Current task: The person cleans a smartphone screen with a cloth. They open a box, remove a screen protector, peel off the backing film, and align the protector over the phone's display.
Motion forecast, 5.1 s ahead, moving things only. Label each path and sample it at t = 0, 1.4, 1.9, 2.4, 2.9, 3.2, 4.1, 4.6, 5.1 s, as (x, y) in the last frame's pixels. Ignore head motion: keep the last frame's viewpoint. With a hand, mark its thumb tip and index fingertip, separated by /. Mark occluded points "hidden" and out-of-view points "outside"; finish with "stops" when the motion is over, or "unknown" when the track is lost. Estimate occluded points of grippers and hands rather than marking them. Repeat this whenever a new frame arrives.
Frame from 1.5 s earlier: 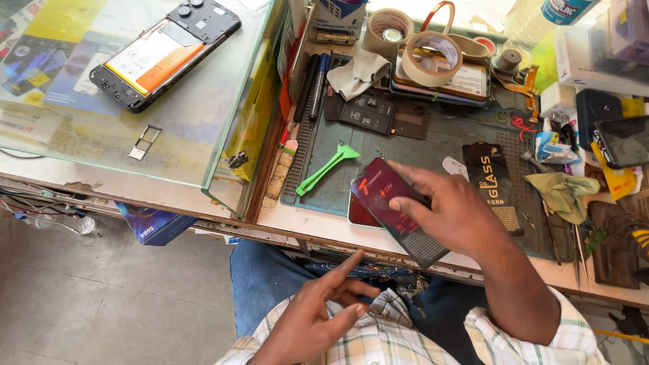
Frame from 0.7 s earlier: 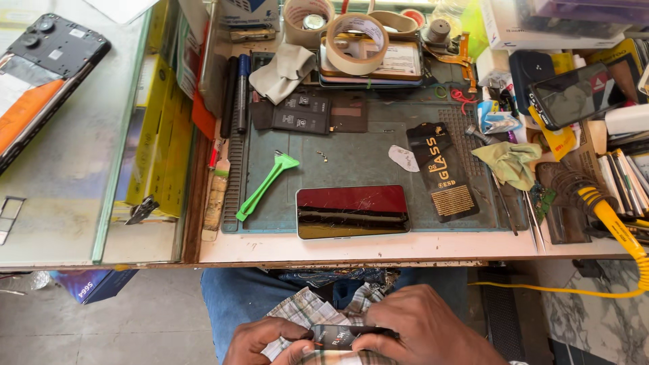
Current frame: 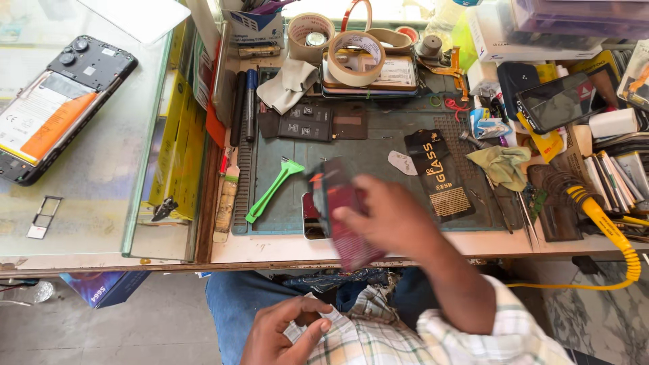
clear glass screen protector: (345, 213) (293, 332) (299, 336) (286, 334) (298, 319) (310, 298) stops
black printed backing film: (345, 213) (293, 332) (299, 336) (286, 334) (298, 319) (310, 298) stops
light green cleaning cloth: (501, 165) (501, 165) (501, 165) (501, 165) (494, 165) (448, 189) (406, 200) (396, 206) (403, 205)
left hand: (323, 324)/(323, 312) (236, 339)/(236, 339) (237, 339)/(238, 337) (219, 316)/(218, 313) (242, 295)/(246, 288) (299, 264)/(302, 254) (336, 242)/(306, 182) stops
right hand: (343, 213)/(354, 190) (308, 350)/(300, 299) (320, 356)/(315, 309) (488, 214)/(497, 216) (514, 167)/(516, 155) (464, 188)/(456, 171) (426, 212)/(410, 199) (419, 224)/(399, 214) (425, 222)/(404, 213)

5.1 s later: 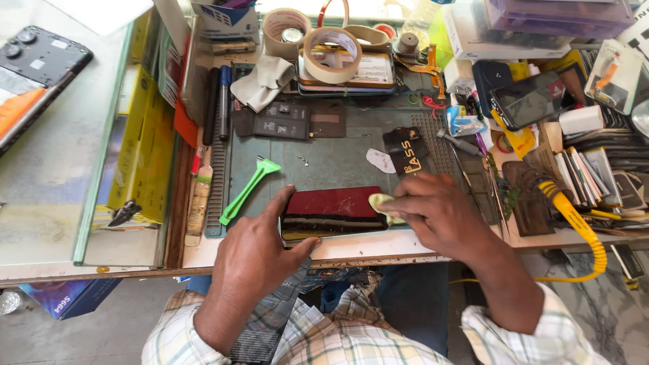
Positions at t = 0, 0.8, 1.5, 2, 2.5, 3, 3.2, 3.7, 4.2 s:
clear glass screen protector: (271, 314) (271, 314) (258, 345) (253, 353) (240, 356) outside outside (308, 205) (297, 189)
black printed backing film: (271, 314) (271, 314) (258, 345) (253, 353) (240, 356) (208, 362) (188, 362) hidden hidden
light green cleaning cloth: (385, 206) (487, 167) stops
left hand: (315, 244)/(287, 182) (259, 274)/(243, 233) (225, 298)/(233, 280) (207, 355)/(217, 345) (198, 358)/(207, 352) (164, 358)/(168, 354) outside (188, 291)/(200, 283) (258, 231)/(259, 205)
right hand: (406, 223)/(385, 215) (399, 244)/(402, 217) (299, 339)/(294, 298) (284, 338)/(281, 306) outside/(262, 303) outside/(228, 331) outside/(255, 301) (353, 240)/(337, 178) (351, 232)/(329, 176)

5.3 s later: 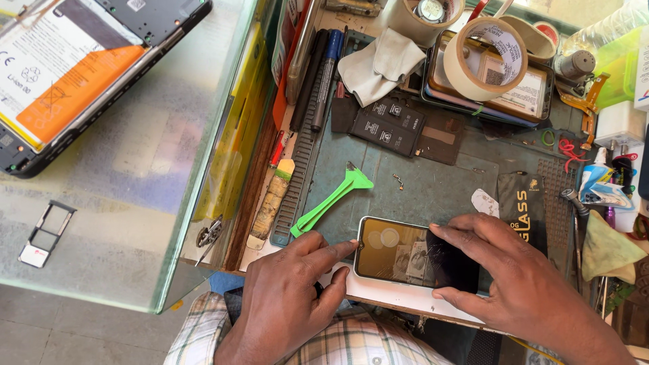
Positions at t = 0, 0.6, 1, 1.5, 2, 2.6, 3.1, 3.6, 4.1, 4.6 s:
left hand: (341, 274)/(351, 241) (340, 273)/(346, 243) (342, 276)/(353, 231) (359, 297)/(370, 207) (355, 294)/(361, 201) (352, 285)/(370, 211) (346, 284)/(368, 212) (363, 281)/(376, 213) (369, 276)/(371, 215) (344, 272)/(342, 214)
right hand: (441, 297)/(437, 227) (440, 296)/(436, 229) (441, 297)/(437, 229) (440, 298)/(436, 228) (441, 299)/(437, 228) (441, 298)/(437, 229) (442, 298)/(438, 230) (445, 300)/(438, 225) (475, 300)/(489, 221) (484, 298)/(504, 224)

